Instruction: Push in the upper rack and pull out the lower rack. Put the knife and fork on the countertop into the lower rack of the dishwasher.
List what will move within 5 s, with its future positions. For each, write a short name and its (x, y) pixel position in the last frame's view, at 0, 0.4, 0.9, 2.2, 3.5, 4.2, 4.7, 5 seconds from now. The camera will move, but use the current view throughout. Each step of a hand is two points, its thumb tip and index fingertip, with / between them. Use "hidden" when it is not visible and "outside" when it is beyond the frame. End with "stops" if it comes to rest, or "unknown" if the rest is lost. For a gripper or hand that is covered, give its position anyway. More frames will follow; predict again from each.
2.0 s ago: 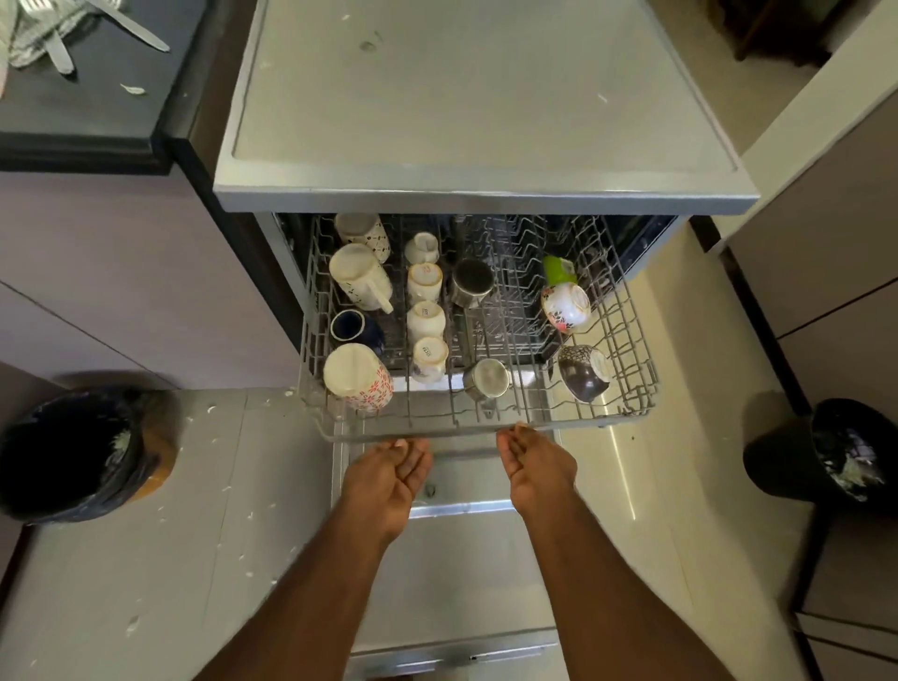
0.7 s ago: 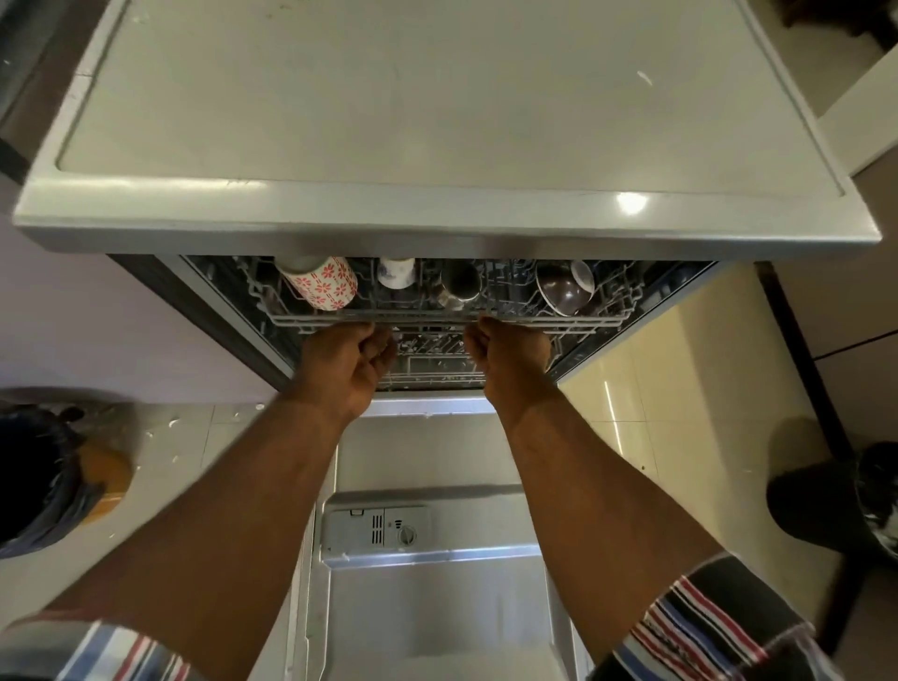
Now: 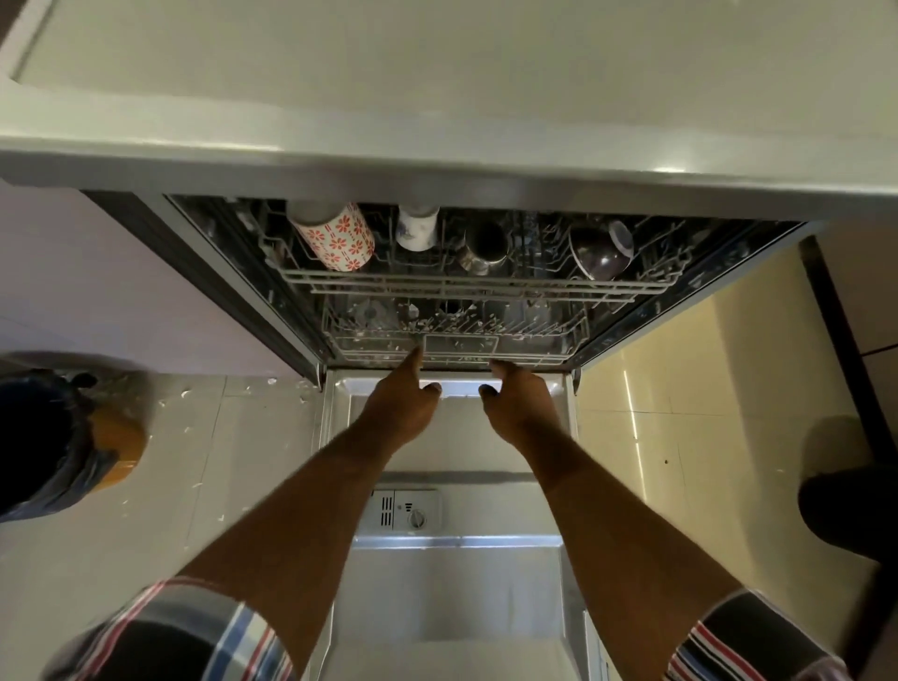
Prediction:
lower wire dishwasher rack: (455, 326) (450, 335) (452, 339) (451, 482) (331, 378) stops
left hand: (438, 382)/(417, 340) (436, 386)/(424, 340) (415, 399)/(418, 371) (421, 651)/(418, 623) unknown
right hand: (485, 384)/(491, 360) (462, 377)/(470, 331) (473, 383)/(469, 382) (462, 651)/(456, 625) unknown

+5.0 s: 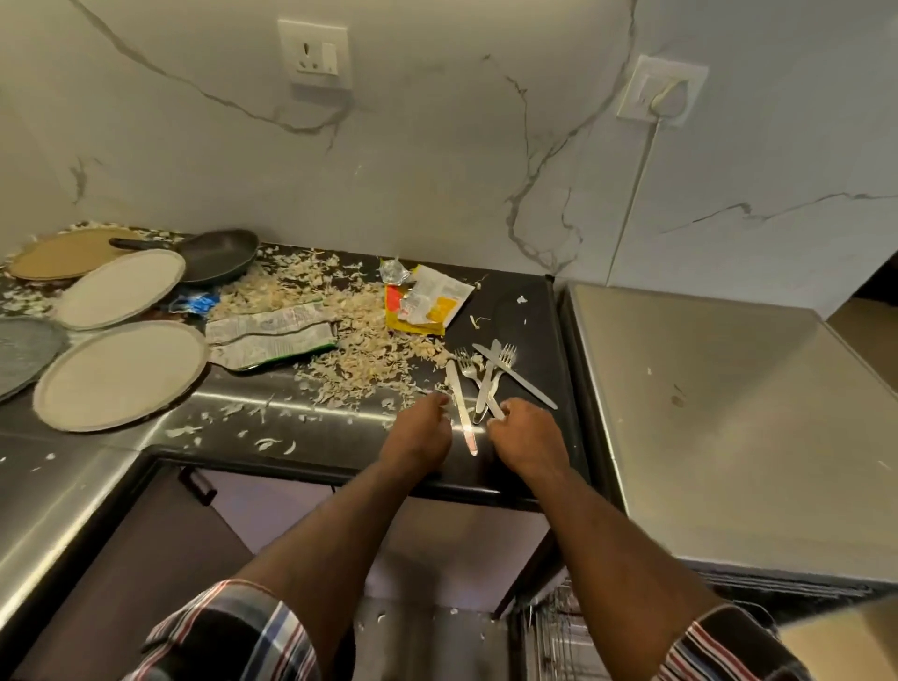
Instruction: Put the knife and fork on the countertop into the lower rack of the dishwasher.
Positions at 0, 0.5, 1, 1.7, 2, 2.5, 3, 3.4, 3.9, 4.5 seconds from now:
steel table knife: (487, 375) (487, 375) (476, 376) (434, 374) (433, 387) (432, 388) (425, 400) (438, 389) (413, 391) (407, 393)
steel table knife: (515, 376) (515, 376) (515, 376) (509, 369) (511, 377) (446, 378) (437, 390) (452, 377) (426, 382) (418, 383)
steel fork: (483, 389) (483, 389) (483, 389) (483, 389) (483, 389) (483, 389) (489, 391) (465, 371) (434, 381) (426, 383)
steel fork: (497, 376) (497, 376) (497, 376) (497, 376) (497, 376) (497, 376) (497, 376) (497, 376) (495, 385) (431, 383)
left hand: (444, 412)/(447, 396) (459, 378)/(463, 369) (470, 377)/(473, 366) (450, 358)/(463, 360) (444, 368)/(461, 367) (448, 368)/(456, 368) (437, 387)/(446, 379) (461, 371)/(466, 374) (436, 385)/(441, 379) (436, 386)/(435, 377)
right hand: (495, 421)/(495, 419) (471, 386)/(482, 393) (481, 381)/(482, 384) (511, 368)/(507, 363) (519, 376)/(518, 372) (484, 375)/(496, 383) (484, 388)/(493, 389) (470, 368)/(468, 367) (492, 382)/(500, 376) (467, 394)/(474, 397)

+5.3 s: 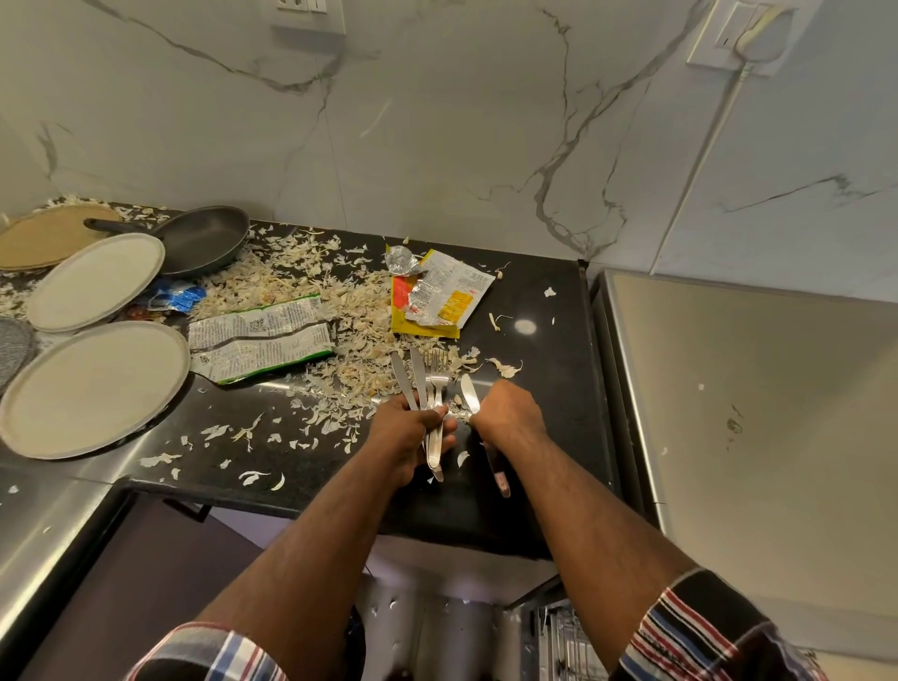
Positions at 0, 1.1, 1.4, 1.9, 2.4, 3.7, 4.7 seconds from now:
steel table knife: (414, 411) (415, 416) (415, 418) (430, 438) (418, 505) outside outside
steel table knife: (425, 407) (425, 414) (425, 418) (441, 437) (430, 503) outside outside
steel table knife: (485, 435) (479, 434) (478, 438) (484, 470) (488, 541) outside hidden
steel fork: (434, 413) (431, 419) (431, 422) (446, 442) (439, 518) outside outside
steel fork: (439, 411) (440, 414) (439, 417) (454, 436) (445, 506) outside outside
left hand: (443, 416)/(441, 404) (441, 422)/(438, 408) (440, 426)/(438, 413) (457, 444)/(453, 431) (450, 514)/(449, 499) outside outside
right hand: (481, 416)/(488, 412) (483, 406)/(486, 400) (462, 410)/(480, 405) (490, 451)/(484, 454) (479, 541)/(490, 513) outside outside

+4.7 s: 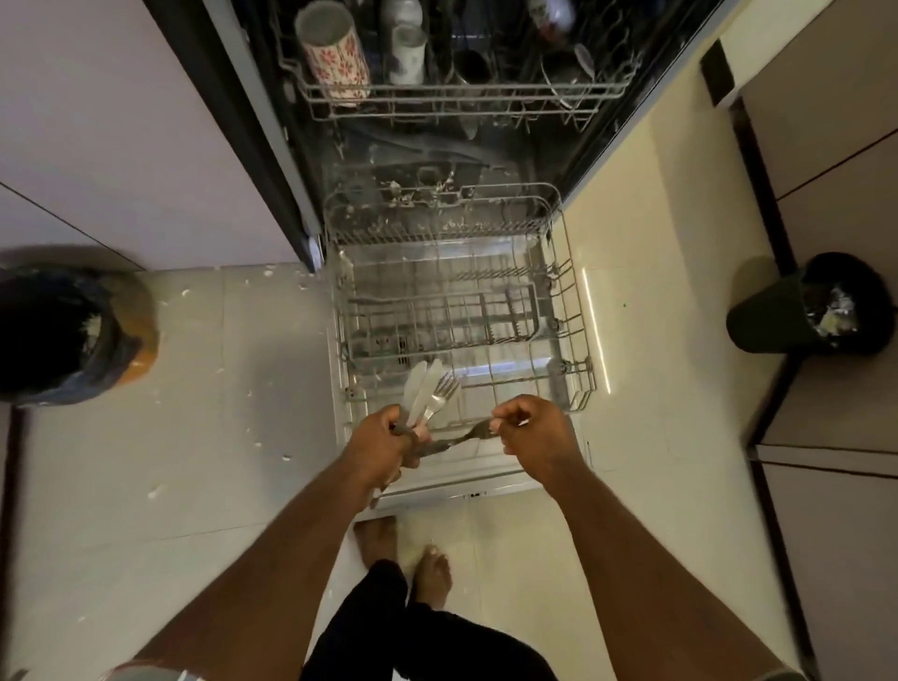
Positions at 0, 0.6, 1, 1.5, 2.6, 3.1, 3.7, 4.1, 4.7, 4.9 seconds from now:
steel table knife: (400, 421) (398, 348) (416, 340) (408, 348) (413, 342) (416, 346) (416, 350) (429, 348) (416, 354) (405, 348)
steel table knife: (411, 420) (403, 347) (420, 335) (411, 342) (416, 336) (419, 340) (419, 343) (437, 342) (423, 346) (411, 342)
steel fork: (420, 425) (413, 344) (427, 334) (417, 342) (424, 337) (428, 340) (427, 343) (442, 344) (461, 355) (465, 338)
steel fork: (456, 440) (482, 356) (467, 322) (461, 316) (457, 310) stops
left hand: (426, 431)/(421, 427) (415, 339)/(414, 339) (429, 329)/(430, 323) (417, 335)/(421, 332) (425, 332)/(427, 329) (428, 334)/(430, 333) (428, 336)/(428, 334) (446, 339)/(444, 339) (432, 344)/(434, 345) (416, 336)/(418, 338)
right hand: (496, 426)/(497, 421) (531, 344)/(520, 347) (510, 312)/(500, 318) (505, 305)/(494, 304) (496, 297)/(488, 299) (498, 302)/(486, 302) (494, 299)/(485, 300) (456, 311)/(458, 294) (489, 345)/(483, 338) (503, 328)/(502, 327)

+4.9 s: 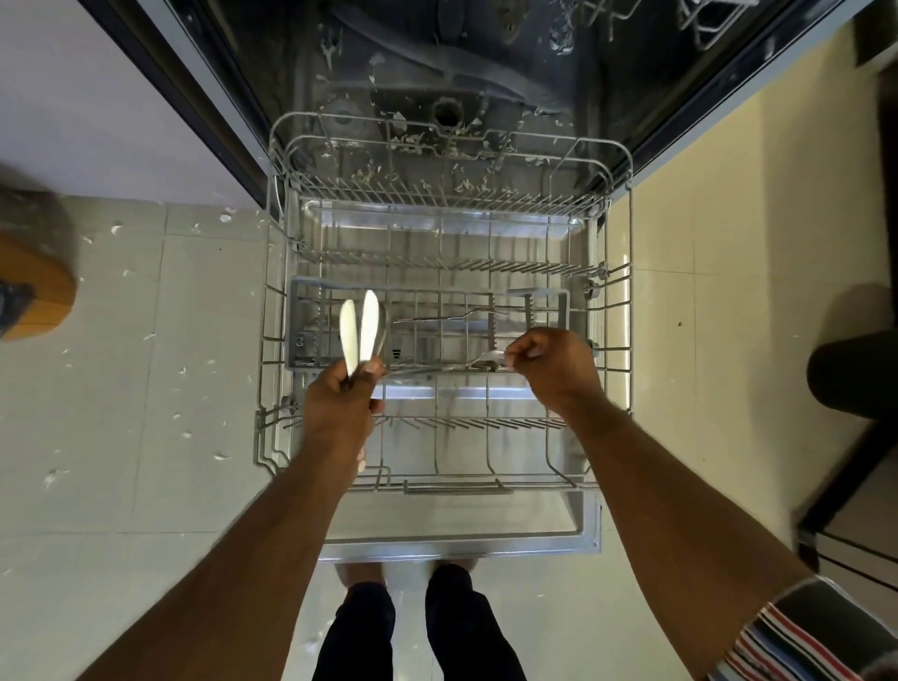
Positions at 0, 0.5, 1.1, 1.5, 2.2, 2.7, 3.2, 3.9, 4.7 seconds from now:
steel table knife: (352, 376) (368, 379) (372, 387) (382, 389) (360, 392) (370, 396) (379, 401) (412, 396) (380, 359)
steel table knife: (363, 368) (380, 373) (384, 378) (395, 382) (457, 374) (456, 351) (459, 355) hidden hidden
steel table knife: (375, 365) (389, 373) (393, 379) (403, 384) (376, 388) (383, 390) (392, 395) (423, 384) (455, 356)
steel fork: (452, 365) (458, 334) stops
left hand: (373, 360)/(377, 361) (386, 368)/(393, 368) (391, 373)/(397, 371) (399, 374)/(410, 374) (375, 379)/(385, 377) (384, 381)/(394, 377) (393, 388)/(402, 380) (426, 384)/(429, 386) (383, 365)/(394, 354)
right hand: (512, 358)/(510, 358) (519, 330)/(505, 329) (518, 339)/(503, 335) (470, 321)/(471, 298) (517, 367)/(516, 362) (507, 357)/(507, 355) (520, 359)/(509, 359) (451, 325)/(450, 304) (510, 348)/(500, 342)

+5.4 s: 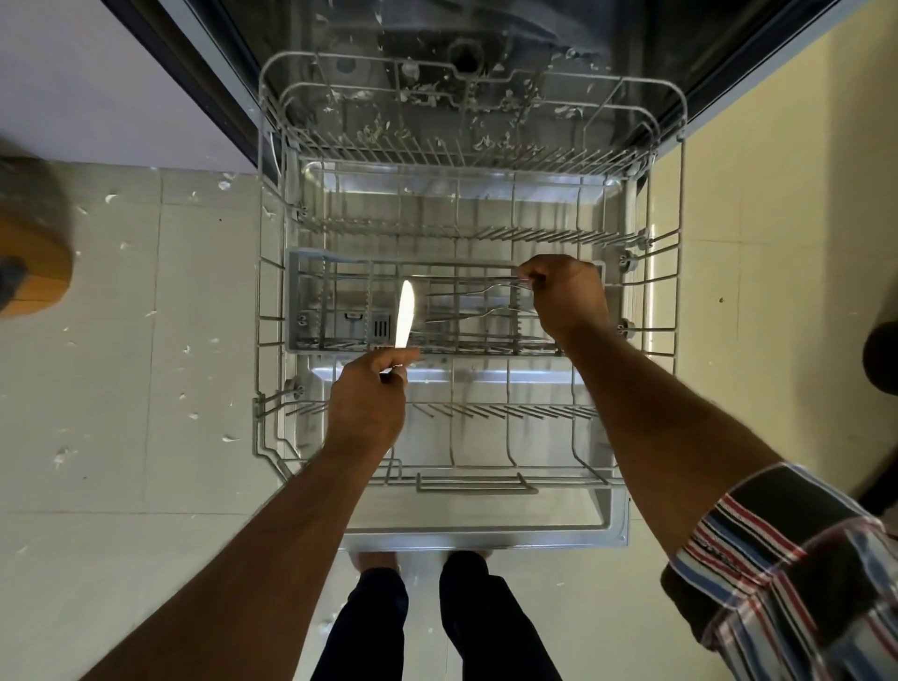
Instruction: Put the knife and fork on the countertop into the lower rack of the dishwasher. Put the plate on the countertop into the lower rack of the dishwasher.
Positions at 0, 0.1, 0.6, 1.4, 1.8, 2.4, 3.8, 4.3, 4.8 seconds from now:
steel table knife: (398, 357) (402, 357) (411, 359) (470, 291) (466, 270) (465, 268) hidden hidden hidden
left hand: (396, 367)/(415, 349) (400, 369)/(418, 351) (408, 368)/(424, 349) (401, 358)/(409, 309) (404, 367)/(401, 319) (405, 365)/(406, 319) (355, 474)/(271, 340) unknown
right hand: (547, 283)/(522, 269) (549, 285)/(522, 270) (548, 273)/(527, 259) (550, 277)/(532, 283) (549, 271)/(529, 277) (555, 283)/(531, 268) (409, 467)/(446, 340) unknown

